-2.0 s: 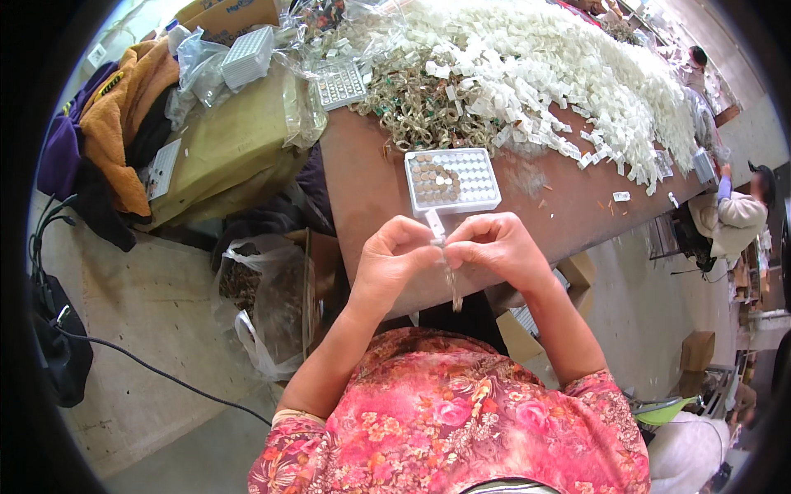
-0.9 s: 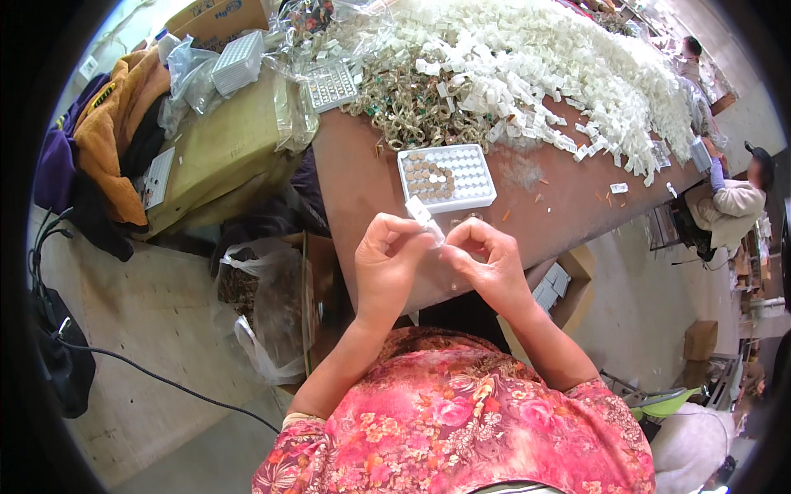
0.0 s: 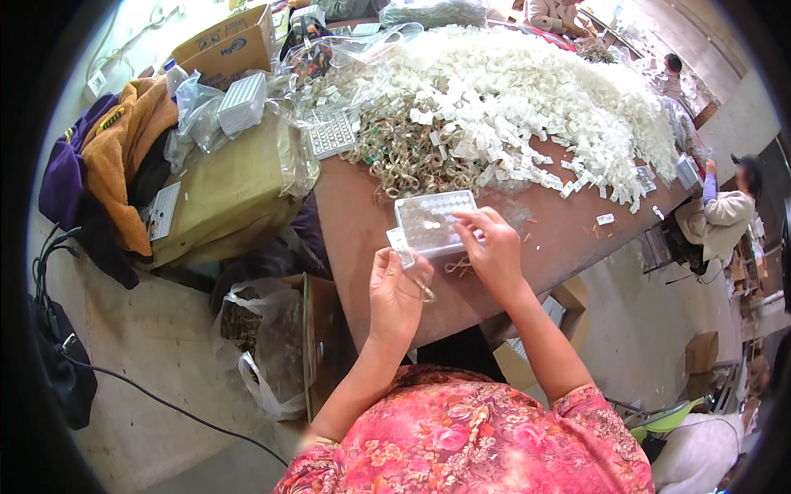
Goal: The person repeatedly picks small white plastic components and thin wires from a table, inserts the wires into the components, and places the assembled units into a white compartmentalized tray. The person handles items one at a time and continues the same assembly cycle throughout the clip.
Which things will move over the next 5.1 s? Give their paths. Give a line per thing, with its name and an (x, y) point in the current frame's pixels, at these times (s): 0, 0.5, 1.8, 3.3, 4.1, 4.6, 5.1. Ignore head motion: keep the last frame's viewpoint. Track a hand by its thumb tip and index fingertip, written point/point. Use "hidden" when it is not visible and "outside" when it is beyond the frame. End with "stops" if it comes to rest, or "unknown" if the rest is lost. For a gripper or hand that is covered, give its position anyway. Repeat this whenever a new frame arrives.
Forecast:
small white plastic casing: (400, 246) (402, 253) (412, 254) (419, 247) (417, 252) (416, 250) (412, 255)
left hand: (389, 254)/(394, 250) (393, 259)/(394, 256) (404, 263)/(409, 255) stops
right hand: (458, 228)/(457, 216) (439, 215)/(441, 211) (445, 217)/(445, 214) (433, 272)/(426, 264) (455, 231)/(451, 222) (450, 234)/(454, 231) (427, 266)/(429, 259)

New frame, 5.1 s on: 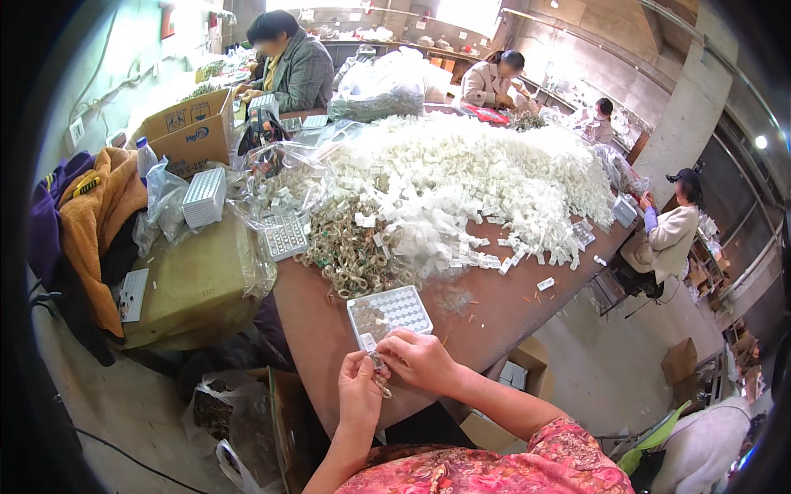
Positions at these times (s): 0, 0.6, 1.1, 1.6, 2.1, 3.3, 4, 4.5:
small white plastic casing: (368, 347) (366, 346) (387, 359) hidden hidden (402, 363) stops
coiled thin wire bundle: (383, 388) (382, 388) (394, 404) (398, 398) (415, 398) (408, 385) stops
left hand: (365, 357)/(367, 352) (359, 358)/(363, 354) (374, 370)/(382, 361) (372, 367)/(385, 353) (399, 365)/(410, 358) (391, 367)/(391, 356) (391, 364)/(393, 354) (390, 362)/(400, 351)
right hand: (383, 356)/(383, 350) (379, 366)/(376, 358) (381, 357)/(373, 345) (393, 382)/(387, 363) (411, 373)/(412, 366) (478, 311)/(478, 308) (459, 318)/(463, 312) (419, 353)/(415, 346)

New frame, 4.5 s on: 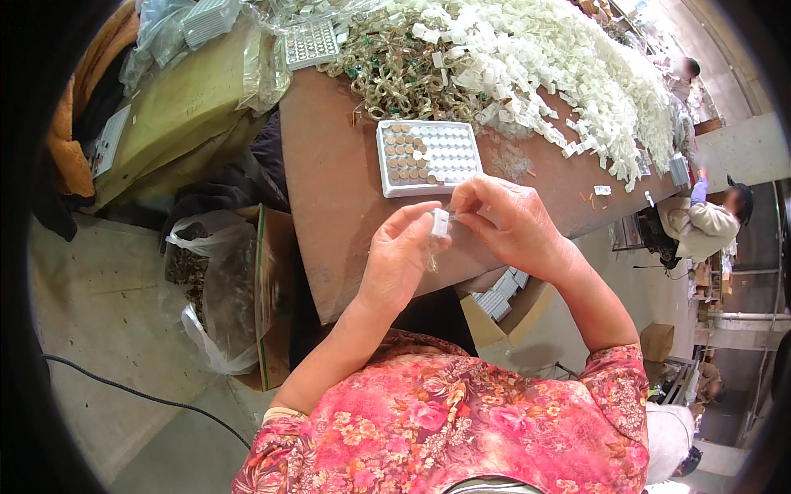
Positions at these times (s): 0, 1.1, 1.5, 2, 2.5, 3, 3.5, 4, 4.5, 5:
small white plastic casing: hidden hidden hidden hidden (399, 59) (390, 231) (399, 219) (399, 264) (363, 244) (389, 243)
coiled thin wire bundle: (454, 207) (454, 207) (454, 207) (454, 207) (454, 207) (447, 213) (455, 218) (447, 232) (441, 261) (456, 266)
left hand: (420, 217)/(435, 205) (426, 215)/(439, 205) (378, 62)/(378, 29) (422, 48)/(424, 35) (386, 56)/(388, 65) (369, 203)/(392, 214) (403, 226)/(413, 217) (430, 254)/(419, 238) (397, 234)/(390, 230) (416, 236)/(409, 231)
right hand: (463, 215)/(462, 203) (448, 218)/(454, 218) (498, 215)/(496, 208) (503, 245)/(503, 240) (488, 211)/(486, 203) (455, 213)/(456, 209) (466, 198)/(476, 192) (454, 219)/(453, 203) (444, 249)/(440, 223) (436, 248)/(440, 234)

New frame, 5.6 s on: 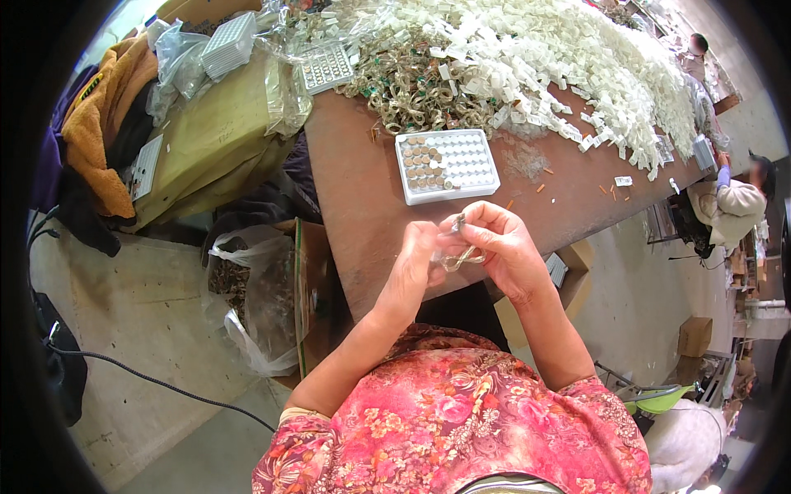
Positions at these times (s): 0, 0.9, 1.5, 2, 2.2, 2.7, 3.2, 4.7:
small white plastic casing: (436, 256) (414, 255) (418, 237) (427, 228) (436, 229) (463, 257) (439, 227) (413, 199)
coiled thin wire bundle: (462, 257) (473, 285) (467, 271) (456, 273) (453, 272) (458, 312) (444, 273) (435, 248)
left hand: (428, 226)/(443, 234) (442, 256)/(444, 243) (419, 236)/(431, 212) (429, 242)/(423, 223) (432, 244)/(424, 232) (450, 275)/(443, 259) (438, 244)/(427, 241) (402, 207)/(405, 205)
right hand: (468, 226)/(463, 224) (460, 251)/(450, 247) (463, 238)/(452, 237) (448, 237)/(438, 240) (445, 240)/(441, 243) (456, 266)/(450, 259) (446, 258)/(442, 254) (463, 184)/(466, 178)

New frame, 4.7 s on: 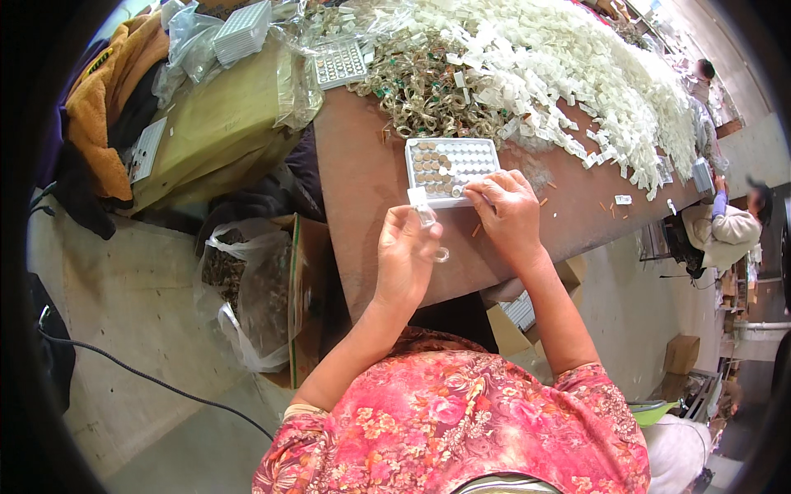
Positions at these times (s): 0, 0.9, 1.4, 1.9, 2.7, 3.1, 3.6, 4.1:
small white plastic casing: (420, 204) (430, 206) (439, 202) (447, 202) (430, 204) (431, 202) (440, 201) (445, 211)
left hand: (408, 211)/(411, 209) (414, 211)/(420, 205) (424, 215)/(427, 206) (432, 216)/(439, 211) (415, 209)/(422, 203) (413, 210)/(421, 204) (425, 215)/(432, 209) (427, 218)/(436, 211)
right hand: (469, 193)/(473, 187) (463, 189)/(461, 185) (447, 217)/(445, 208) (453, 219)/(450, 210) (452, 165)/(454, 160) (455, 204)/(456, 195) (447, 216)/(446, 207) (466, 216)/(461, 195)

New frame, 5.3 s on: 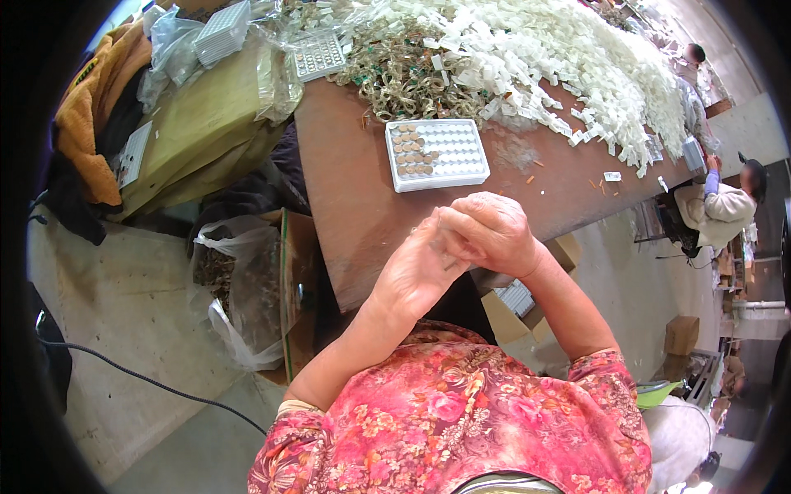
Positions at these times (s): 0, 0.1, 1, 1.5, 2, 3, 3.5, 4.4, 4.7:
coiled thin wire bundle: (451, 263) (450, 260) (437, 235) (437, 236) (432, 234) (434, 239) (434, 245) hidden hidden
left hand: (431, 215)/(454, 211) (435, 216)/(456, 210) (423, 209)/(430, 196) (429, 209)/(436, 198) (422, 204)/(435, 195) (433, 211)/(442, 202) (436, 214)/(447, 208) (365, 27)/outside (397, 25)/(395, 24)
right hand: (450, 231)/(446, 213) (452, 233)/(449, 215) (511, 183)/(507, 182) (481, 193)/(477, 188) (456, 198)/(454, 192) (455, 211)/(456, 211) (457, 215)/(460, 212) (470, 227)/(470, 214) (497, 245)/(497, 237)

